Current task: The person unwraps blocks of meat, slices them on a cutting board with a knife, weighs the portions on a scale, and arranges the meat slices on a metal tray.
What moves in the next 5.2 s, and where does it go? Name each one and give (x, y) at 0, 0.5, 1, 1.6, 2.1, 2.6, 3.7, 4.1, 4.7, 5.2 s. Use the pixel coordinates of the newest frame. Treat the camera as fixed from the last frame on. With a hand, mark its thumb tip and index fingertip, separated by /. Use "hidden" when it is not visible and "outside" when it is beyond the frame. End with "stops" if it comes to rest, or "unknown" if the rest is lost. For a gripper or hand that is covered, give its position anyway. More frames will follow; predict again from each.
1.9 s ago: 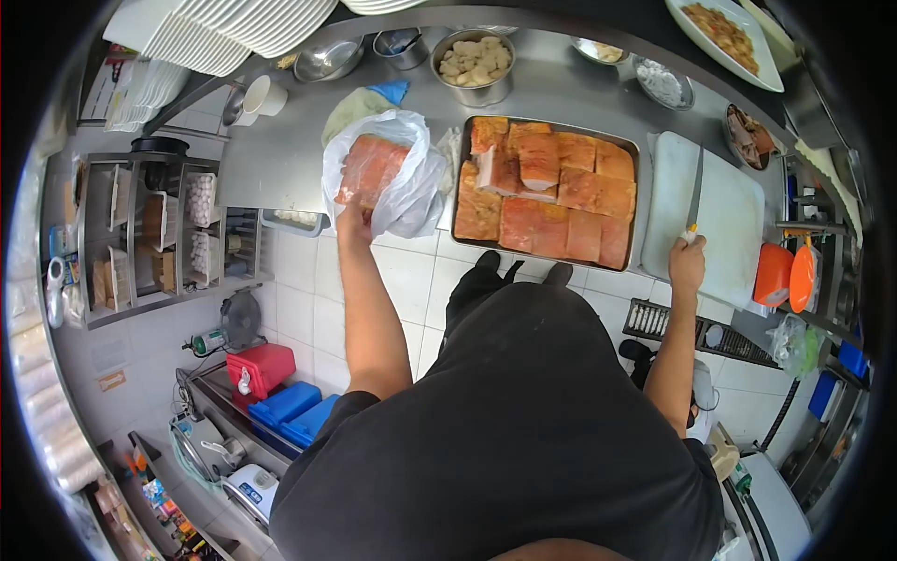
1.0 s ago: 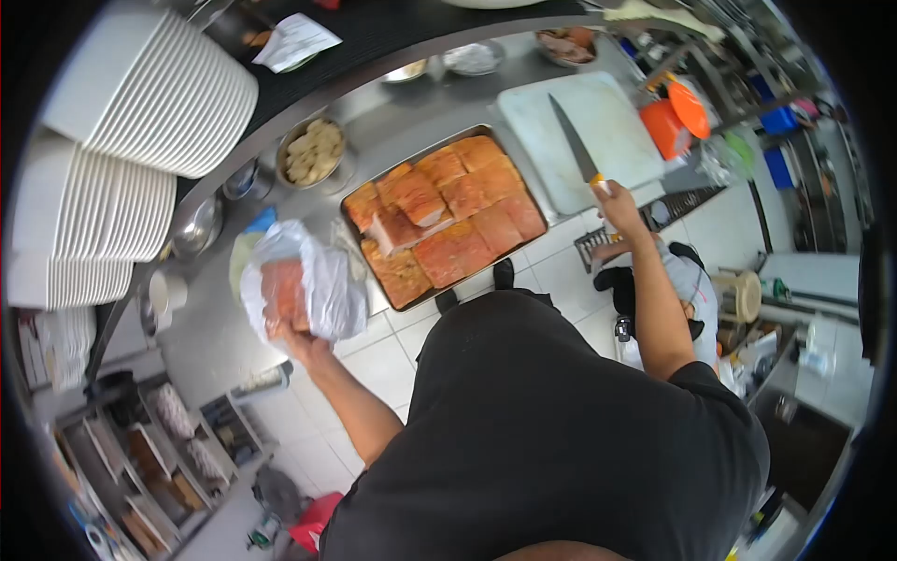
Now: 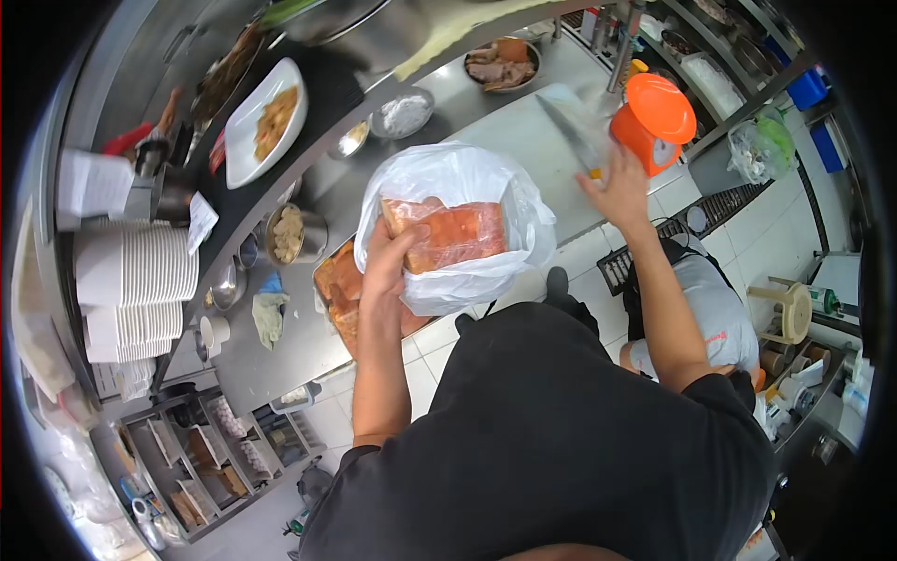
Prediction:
large knife with cloth-wrapped yellow handle: (579, 144) (585, 151) (590, 157) (590, 157) (590, 157) hidden (600, 157) (603, 165) (576, 181) (570, 180)
white plastic bag: (469, 203) (535, 206) (536, 246) (749, 202) (787, 170) (759, 141) stops
large plastic-wrapped meat slab: (446, 234) (512, 184) (472, 167) (501, 175) (508, 173) (511, 162) (504, 173) (540, 179) (539, 183) (534, 185)
left hand: (423, 231)/(411, 206) (515, 216)/(501, 171) (440, 187)/(446, 166) (477, 171)/(474, 162) (483, 158)/(480, 159) (496, 147)/(482, 152) (537, 172)/(469, 131) (559, 206)/(534, 136) (558, 213)/(526, 145) (553, 209)/(525, 143)
right hand: (580, 180)/(606, 141) (544, 131)/(540, 121) (623, 257)/(624, 261) (800, 235)/(796, 230) (815, 173)/(813, 173) (724, 173)/(724, 176) (615, 194)/(628, 185) (619, 191)/(627, 190) (599, 219)/(611, 213) (596, 223)/(611, 217)

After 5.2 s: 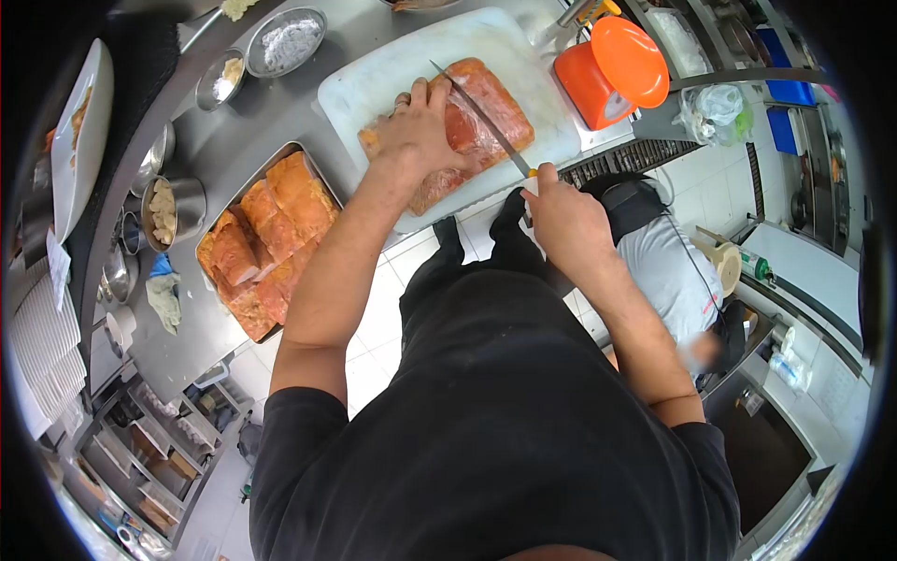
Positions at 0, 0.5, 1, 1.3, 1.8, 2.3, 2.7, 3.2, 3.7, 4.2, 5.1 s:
large knife with cloth-wrapped yellow handle: (500, 139) (475, 111) (496, 137) (477, 125) (498, 153) (483, 134) (488, 143) (489, 143) (486, 139) (509, 177) (617, 162)
large plastic-wrapped meat slab: (448, 136) (450, 133) (449, 129) (450, 127) (451, 126) (449, 128) (432, 129) (433, 130) (439, 123) (413, 125) (367, 112)
left hand: (471, 169)/(441, 81) (472, 168)/(443, 87) (470, 170)/(446, 94) (469, 168)/(447, 91) (473, 172)/(450, 96) (477, 165)/(450, 94) (464, 169)/(427, 88) (465, 176)/(432, 104) (469, 168)/(440, 87) (456, 152)/(415, 72) (523, 132)/(509, 58)
right hand: (529, 196)/(549, 190) (513, 164)/(519, 149) (520, 182)/(537, 175) (505, 167)/(519, 157) (530, 204)/(538, 196) (510, 185)/(523, 178) (511, 179)/(525, 164) (517, 179)/(518, 170) (517, 178)/(519, 166) (535, 219)/(544, 211) (633, 210)/(642, 202)

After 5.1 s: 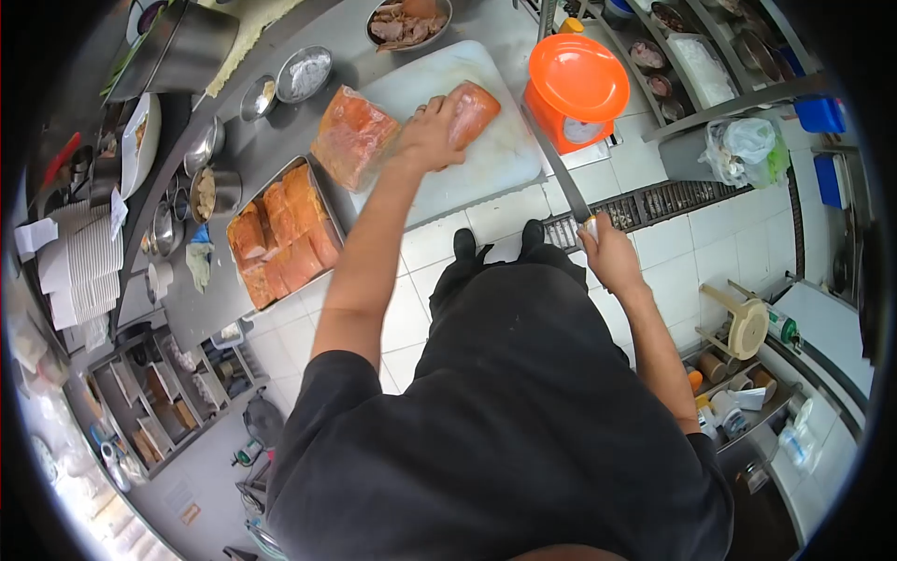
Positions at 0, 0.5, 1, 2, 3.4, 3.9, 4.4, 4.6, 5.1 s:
large knife with cloth-wrapped yellow handle: (566, 182) (496, 164) (481, 162) (488, 164) (459, 150) (439, 143) stops
small orange-skinned meat portion: hidden hidden hidden (424, 143) (323, 163) (350, 253) (348, 283) (349, 276) (357, 217)
empty stainless steel bowl: hidden hidden hidden hidden outside hidden hidden hidden (459, 36)
left hand: (467, 155)/(451, 88) (445, 169)/(424, 120) (445, 163)/(425, 118) (446, 160)/(426, 139) (356, 156)/(301, 151) (360, 244)/(332, 235) (351, 273)/(328, 265) (351, 267)/(331, 258) (363, 211)/(340, 185)
right hand: (582, 233)/(598, 225) (520, 213)/(535, 198) (494, 206)/(510, 194) (506, 203)/(518, 193) (480, 184)/(491, 174) (428, 144)/(441, 103) outside outside (501, 84)/(499, 71)

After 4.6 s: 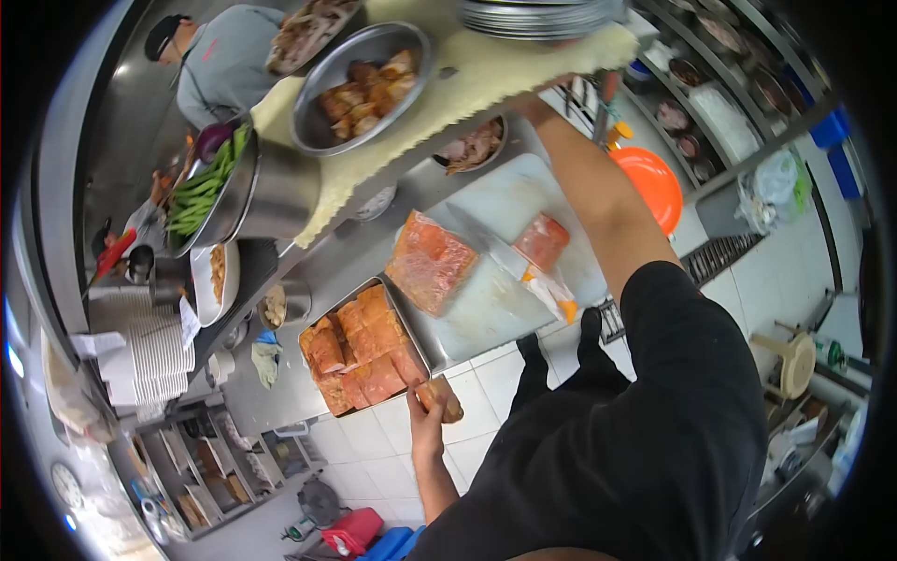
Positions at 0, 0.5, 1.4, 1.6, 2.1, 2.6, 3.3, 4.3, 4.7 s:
large knife with cloth-wrapped yellow handle: (510, 261) (510, 261) (510, 261) (510, 261) (510, 261) (510, 261) (510, 261) (534, 264) (528, 272)
small orange-skinned meat portion: (439, 400) (452, 355) (657, 198) (654, 201) (652, 208) (660, 213) (665, 200) (486, 312) (483, 313)
empty stainless steel bowl: hidden (538, 178) (647, 202) stops
left hand: (442, 393)/(419, 381) (463, 356)/(434, 326) (667, 228)/(670, 160) (658, 229)/(675, 161) (643, 236)/(682, 170) (656, 243)/(694, 174) (674, 230)/(678, 153) (493, 329)/(459, 302) (547, 327)/(545, 317)
right hand: (492, 90)/(496, 81) (582, 230)/(579, 217) (705, 319)/(706, 302) (695, 326)/(695, 313) (696, 317)/(696, 305) (689, 318)/(688, 306) (643, 330)/(642, 320) (566, 314)/(573, 299) (551, 327)/(549, 322)

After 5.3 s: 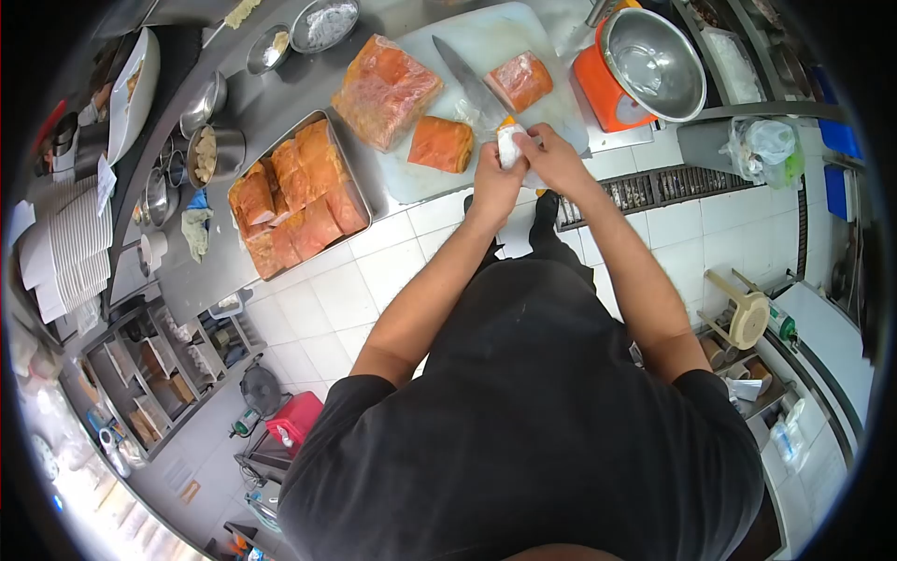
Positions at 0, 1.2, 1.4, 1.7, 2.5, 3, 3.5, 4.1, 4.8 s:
large knife with cloth-wrapped yellow handle: (488, 104) (563, 130) (574, 120) (556, 148) (532, 135) (530, 134) (528, 134) (533, 120) (555, 120)
small orange-skinned meat portion: (442, 144) (470, 136) (482, 126) (489, 121) (494, 118) (494, 118) (494, 119) (479, 128) (670, 48)
small plastic-wrapped meat portion: (519, 81) (534, 58) (549, 47) stops
thin pale meat slice: hidden hidden hidden hidden hidden hidden (505, 113) (531, 104) (523, 105)
left hand: (522, 153)/(517, 146) (491, 150)/(437, 122) (485, 140)/(446, 120) (488, 119)/(478, 103) (493, 115)/(485, 99) (494, 114)/(486, 99) (494, 115)/(486, 100) (488, 133)/(469, 95) (692, 88)/(659, 7)
right hand: (519, 138)/(530, 139) (584, 171)/(593, 159) (597, 165)/(605, 152) (585, 193)/(598, 179) (556, 184)/(569, 179) (565, 191)/(567, 183) (557, 187)/(557, 179) (548, 152)/(557, 147) (568, 149)/(557, 130)

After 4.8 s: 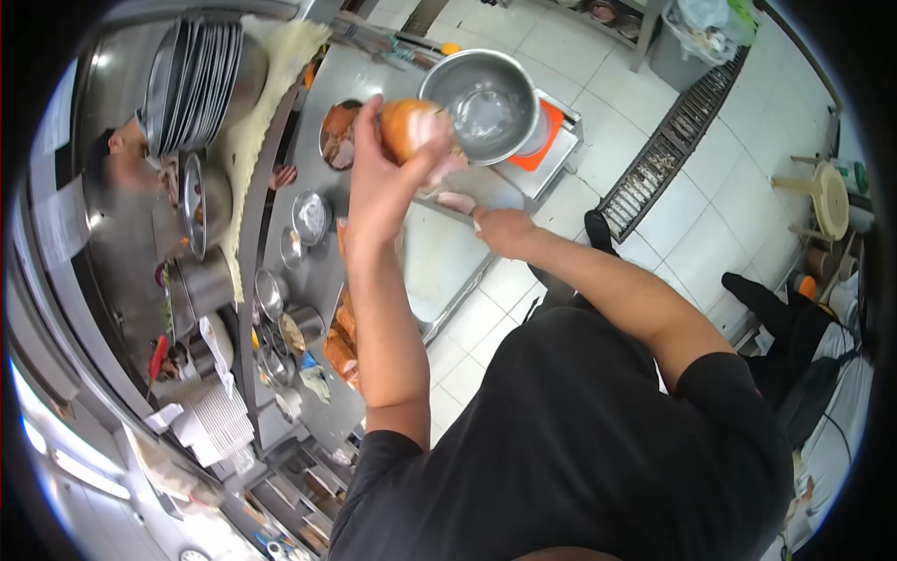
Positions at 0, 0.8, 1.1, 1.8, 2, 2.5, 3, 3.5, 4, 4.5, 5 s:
large knife with cloth-wrapped yellow handle: (460, 215) (464, 210) (464, 210) (461, 219) (474, 242) (481, 266) (465, 258) (465, 256) (463, 239) (445, 244) (463, 254)
small orange-skinned meat portion: (413, 130) (488, 100) (490, 99) (434, 250) (441, 256) (443, 256) (443, 259) (443, 259) (430, 272) (343, 351) (346, 333)
thin meat trimming: hidden hidden hidden hidden hidden hidden (449, 244) (449, 244) (449, 219) (433, 241) (433, 241)
left hand: (444, 148)/(384, 103) (512, 124)/(462, 67) (515, 122)/(465, 64) (453, 267)/(407, 238) (460, 268)/(416, 248) (461, 265)/(420, 240) (462, 266)/(424, 240) (460, 264)/(425, 240) (451, 277)/(404, 263) (350, 348)/(333, 355) (339, 323)/(322, 329)
right hand: (487, 227)/(478, 213) (490, 232)/(485, 222) (490, 232)/(485, 222) (490, 241)/(492, 228) (508, 262)/(513, 250) (528, 289)/(529, 283) (505, 284)/(505, 277) (505, 280)/(503, 269) (489, 254)/(487, 237) (479, 261)/(479, 238) (492, 282)/(506, 264)

